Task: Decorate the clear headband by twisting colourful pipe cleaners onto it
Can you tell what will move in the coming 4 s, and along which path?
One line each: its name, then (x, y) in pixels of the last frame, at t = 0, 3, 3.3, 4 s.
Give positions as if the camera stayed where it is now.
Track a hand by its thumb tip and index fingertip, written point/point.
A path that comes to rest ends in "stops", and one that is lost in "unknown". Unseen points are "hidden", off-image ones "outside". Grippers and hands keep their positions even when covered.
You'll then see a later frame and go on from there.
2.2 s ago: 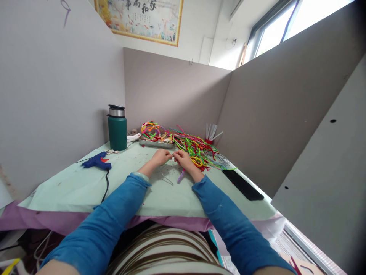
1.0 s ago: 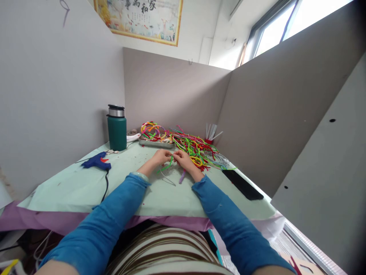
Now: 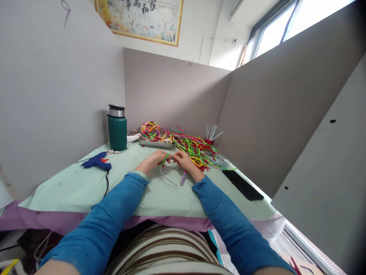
green pipe cleaner: (164, 160) (160, 153) stops

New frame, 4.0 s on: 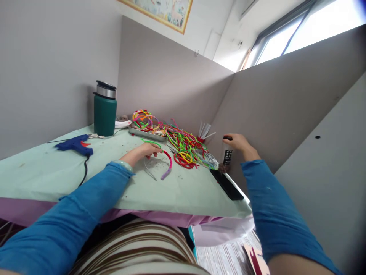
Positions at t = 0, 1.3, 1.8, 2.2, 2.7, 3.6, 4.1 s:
right hand: (224, 140)/(224, 137) (179, 144)/(180, 148) (166, 152)/(163, 155) (166, 153)/(163, 155) (166, 154)/(163, 154) (141, 131)/(134, 133) (165, 151)/(162, 152)

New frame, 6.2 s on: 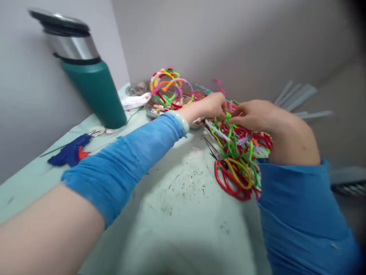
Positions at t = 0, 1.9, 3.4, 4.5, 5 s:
clear headband partly wrapped in purple and pink: hidden (192, 175) (194, 173) (196, 168) (196, 173)
green pipe cleaner: hidden (194, 176) (190, 163) (194, 171) (193, 184)
left hand: (222, 122)/(223, 120) (199, 179)/(193, 173) (199, 171)/(191, 175) (193, 167)/(197, 165) (200, 174)/(192, 176)
right hand: (228, 124)/(234, 122) (197, 177)/(194, 176) (198, 176)/(195, 174) (200, 171)/(199, 170) (200, 178)/(197, 176)

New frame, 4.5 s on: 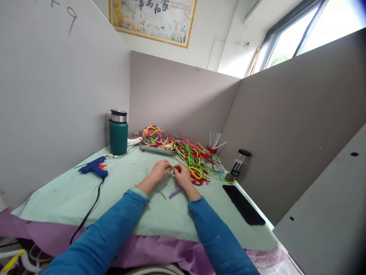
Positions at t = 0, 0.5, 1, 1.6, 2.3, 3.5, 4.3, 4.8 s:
green pipe cleaner: (171, 170) (171, 174) (171, 175) (173, 173) (169, 160) (173, 159) (171, 170) (171, 173)

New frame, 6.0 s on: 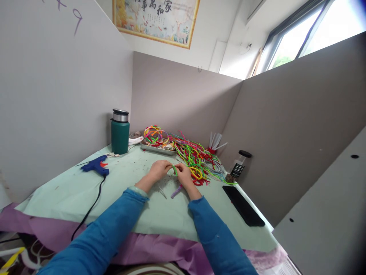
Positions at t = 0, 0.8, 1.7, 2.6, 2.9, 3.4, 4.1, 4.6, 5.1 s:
clear headband partly wrapped in purple and pink: (173, 167) (172, 168) (168, 174) (169, 173) (172, 169) (174, 169) (173, 163) (172, 165) (171, 165)
green pipe cleaner: (174, 170) (168, 162) hidden (167, 168) (173, 161) (175, 168) (174, 162) (173, 165) (170, 171)
right hand: (175, 168)/(174, 168) (172, 169)/(174, 173) (168, 175)/(170, 176) (170, 174)/(172, 175) (174, 170)/(175, 172) (177, 164)/(174, 166) (171, 168)/(171, 171) (170, 170)/(171, 175) (175, 163)/(173, 170)

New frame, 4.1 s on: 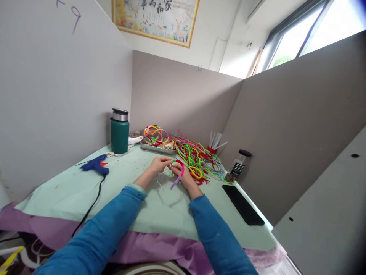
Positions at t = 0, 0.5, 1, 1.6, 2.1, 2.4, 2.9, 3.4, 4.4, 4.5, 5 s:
green pipe cleaner: (174, 161) (173, 164) (170, 171) (168, 173) (171, 171) (172, 171) (171, 164) (170, 164) (171, 163) (172, 167) (170, 168)
left hand: (174, 162)/(173, 163) (174, 163)/(170, 167) (174, 163)/(168, 167) (174, 165)/(168, 169) (171, 169)/(173, 170) (171, 170)/(172, 168) (174, 169)/(169, 170) (175, 169)/(170, 172) (171, 167)/(174, 166) stops

